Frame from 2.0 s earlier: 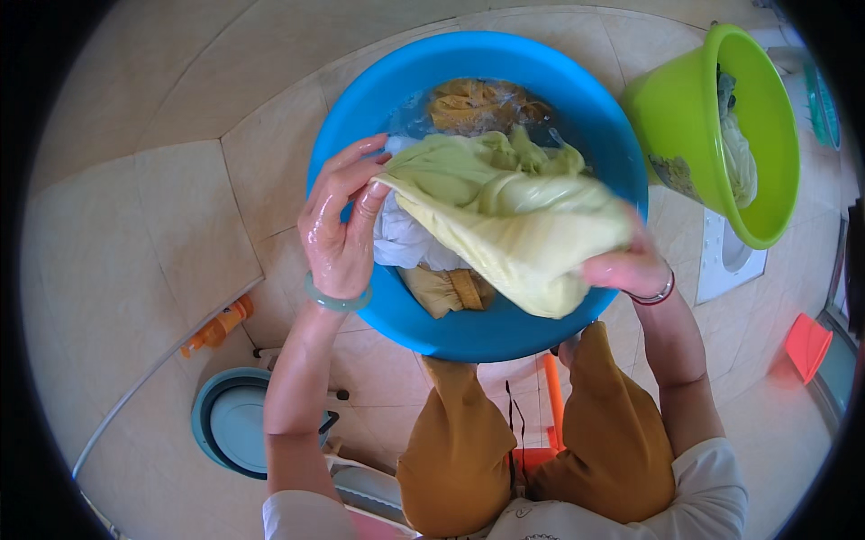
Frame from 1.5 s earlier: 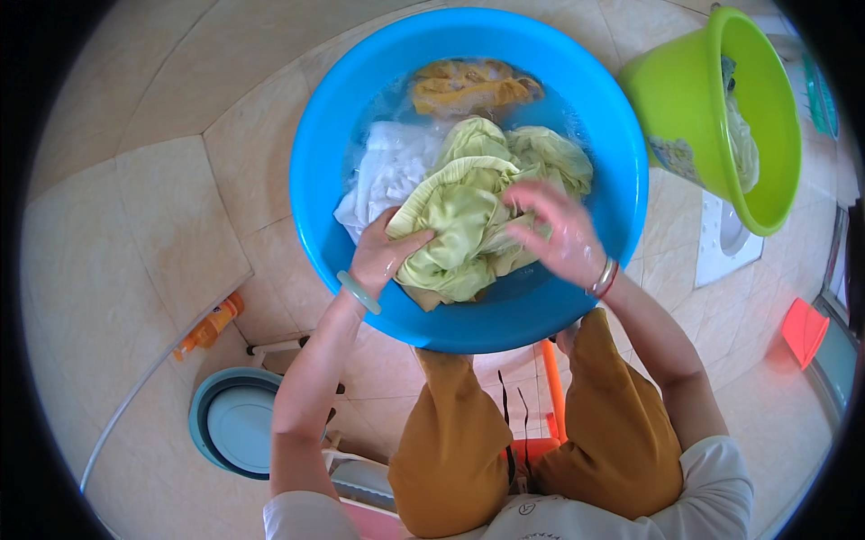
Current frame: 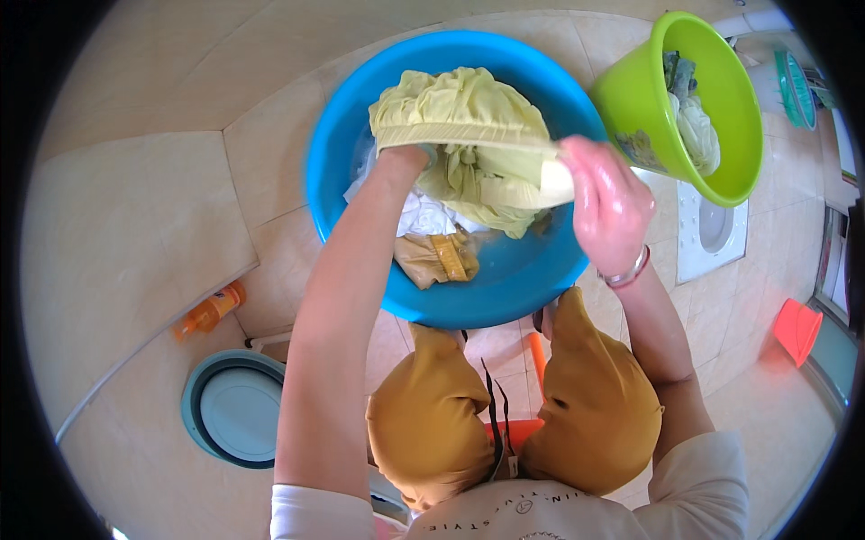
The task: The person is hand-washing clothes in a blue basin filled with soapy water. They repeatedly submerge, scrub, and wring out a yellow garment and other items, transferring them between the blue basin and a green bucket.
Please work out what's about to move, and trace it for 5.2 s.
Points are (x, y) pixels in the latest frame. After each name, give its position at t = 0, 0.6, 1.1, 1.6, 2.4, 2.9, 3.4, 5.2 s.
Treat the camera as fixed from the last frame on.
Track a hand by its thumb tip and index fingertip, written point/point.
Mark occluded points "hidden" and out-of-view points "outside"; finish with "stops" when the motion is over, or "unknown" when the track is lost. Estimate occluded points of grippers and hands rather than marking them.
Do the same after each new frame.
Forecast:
pale yellow garment with elastic waistband: (466, 146) (463, 149) (450, 153) (483, 194) (483, 190) (558, 281) hidden (470, 168)
left hand: (444, 112)/(443, 96) (429, 155)/(414, 148) (420, 152)/(412, 139) (473, 239)/(485, 220) (371, 160)/(373, 143) unknown
right hand: (577, 157)/(571, 144) (480, 197)/(474, 177) (512, 199)/(512, 187) (548, 279)/(571, 276) (560, 257)/(576, 250) unknown

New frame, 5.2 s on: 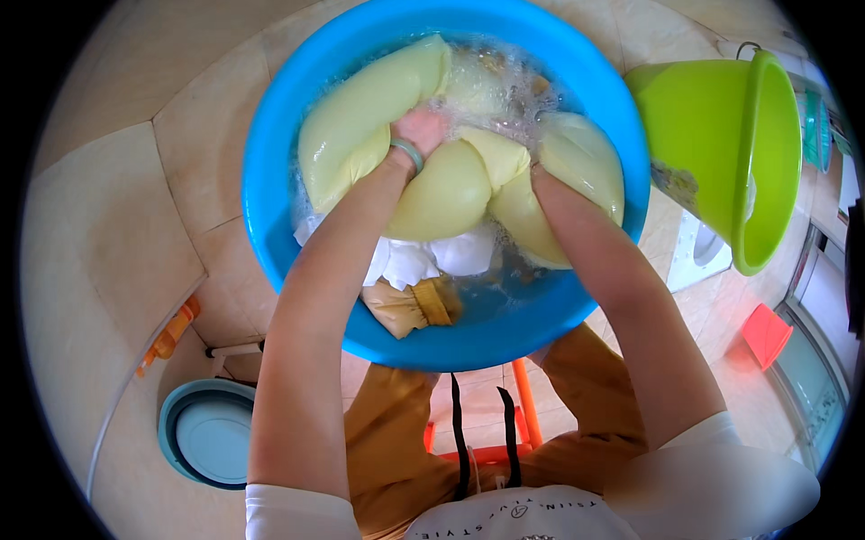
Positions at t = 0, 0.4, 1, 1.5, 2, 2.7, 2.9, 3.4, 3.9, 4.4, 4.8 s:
pale yellow garment with elastic waistband: (453, 162) (463, 142) outside hidden (567, 377) (465, 232) (451, 230) (505, 295) (428, 225) (427, 236) (426, 222)
left hand: (452, 132)/(446, 114) (438, 112)/(448, 85) unknown
right hand: (460, 156)/(465, 150) (473, 118)/(476, 108) unknown

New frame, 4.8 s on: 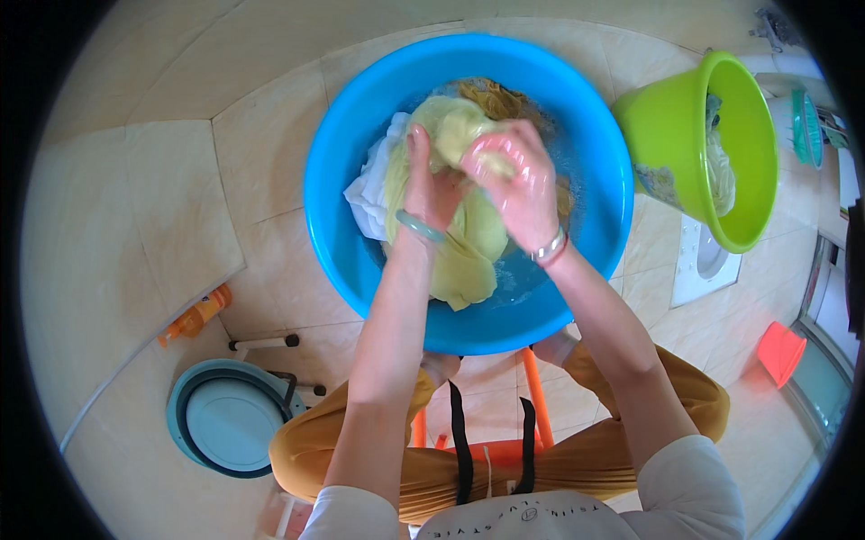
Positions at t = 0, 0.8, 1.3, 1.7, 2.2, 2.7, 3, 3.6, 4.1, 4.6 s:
pale yellow garment with elastic waistband: (457, 202) (440, 210) (441, 200) (443, 218) (443, 205) (447, 213) (439, 201) (437, 210) (441, 208) (433, 207)
left hand: (423, 130)/(455, 134) (454, 167)/(478, 161) (461, 159)/(486, 148) (460, 172)/(472, 170) (466, 160)/(486, 153) (462, 156)/(478, 157) (468, 161)/(496, 159) (466, 157)/(478, 156) (465, 164)/(482, 162) (466, 161)/(484, 158)
right hand: (472, 166)/(480, 156) (459, 164)/(469, 159) (455, 199)/(468, 186) (470, 135)/(476, 131) (467, 198)/(475, 193) (493, 144)/(497, 141) (472, 197)/(482, 194) (495, 155)/(499, 149) (482, 170)/(489, 173) (476, 175)/(483, 174)

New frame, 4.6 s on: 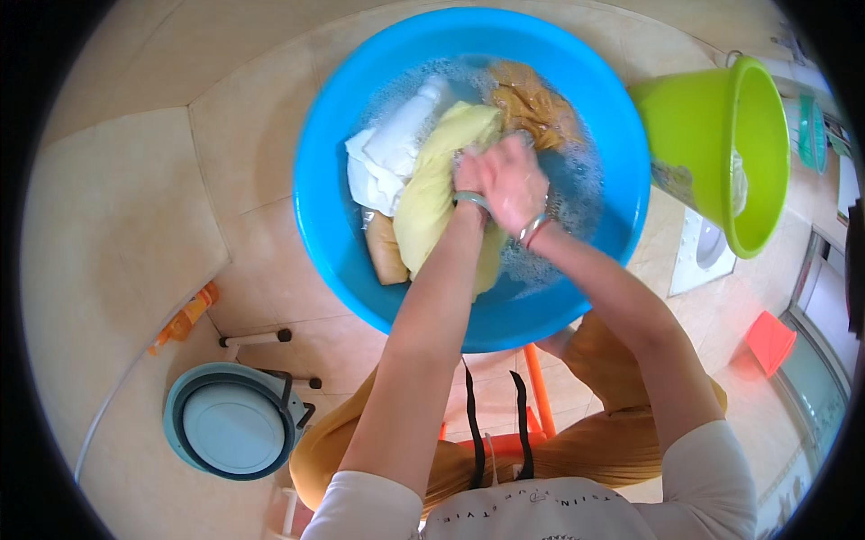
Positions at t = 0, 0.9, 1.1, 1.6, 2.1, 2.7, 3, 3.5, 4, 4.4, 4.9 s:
right hand: (485, 160)/(493, 157) (471, 183)/(483, 185) (477, 190)/(484, 194) (497, 121)/(500, 124) (475, 167)/(483, 168) (478, 174)/(489, 177) (484, 153)/(490, 154) (496, 132)/(501, 136) (502, 128)/(506, 135) (491, 140)/(498, 146) (498, 121)/(505, 131)

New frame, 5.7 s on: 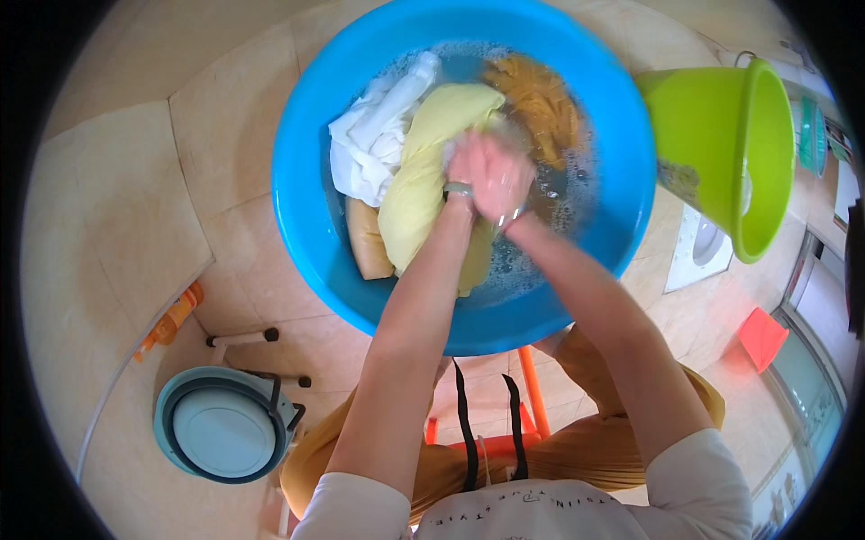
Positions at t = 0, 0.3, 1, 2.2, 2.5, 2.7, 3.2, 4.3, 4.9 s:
pale yellow garment with elastic waistband: (424, 178) (436, 178) (461, 214) (495, 191) (506, 184) (505, 200) (499, 181) (534, 179) (536, 205)
left hand: (458, 130)/(475, 123) (467, 117)/(467, 114) (584, 254)/(578, 238) (486, 158)/(479, 132) (438, 158)/(428, 155) (436, 142)/(473, 141) (454, 125)/(478, 122) (487, 126)/(480, 135) (507, 124)/(507, 127)
right hand: (473, 139)/(476, 150) (503, 93)/(509, 95) (517, 228)/(499, 176) (490, 122)/(495, 90) (537, 153)/(537, 98) (516, 247)/(508, 202) (521, 204)/(536, 161) (565, 128)/(565, 133) (512, 105)/(522, 116)

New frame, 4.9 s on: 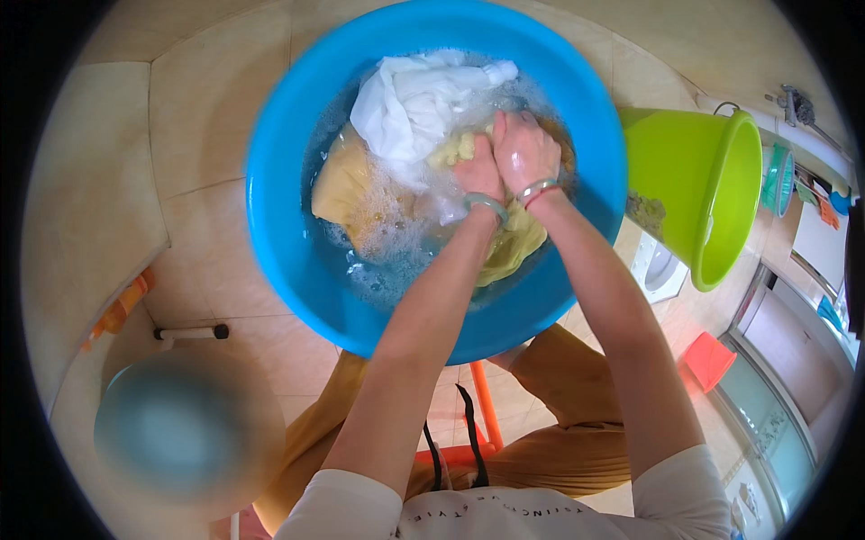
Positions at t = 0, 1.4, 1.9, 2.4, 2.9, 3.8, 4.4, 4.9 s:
pale yellow garment with elastic waistband: (507, 223) (502, 210) (507, 207) (500, 185) (509, 200) (509, 204) (504, 179) (517, 200)
left hand: (489, 141)/(487, 142) (466, 119)/(488, 120) (451, 125)/(471, 118) (460, 124)/(481, 125) (452, 123)/(472, 115) (453, 125)/(471, 114) (462, 123)/(486, 126) (452, 121)/(469, 117)
right hand: (501, 123)/(507, 134) (475, 150)/(489, 151) (484, 105)/(490, 107) (471, 192)/(485, 188) (490, 96)/(494, 103) (491, 97)/(494, 104) (477, 182)/(488, 184) (490, 91)/(494, 95)

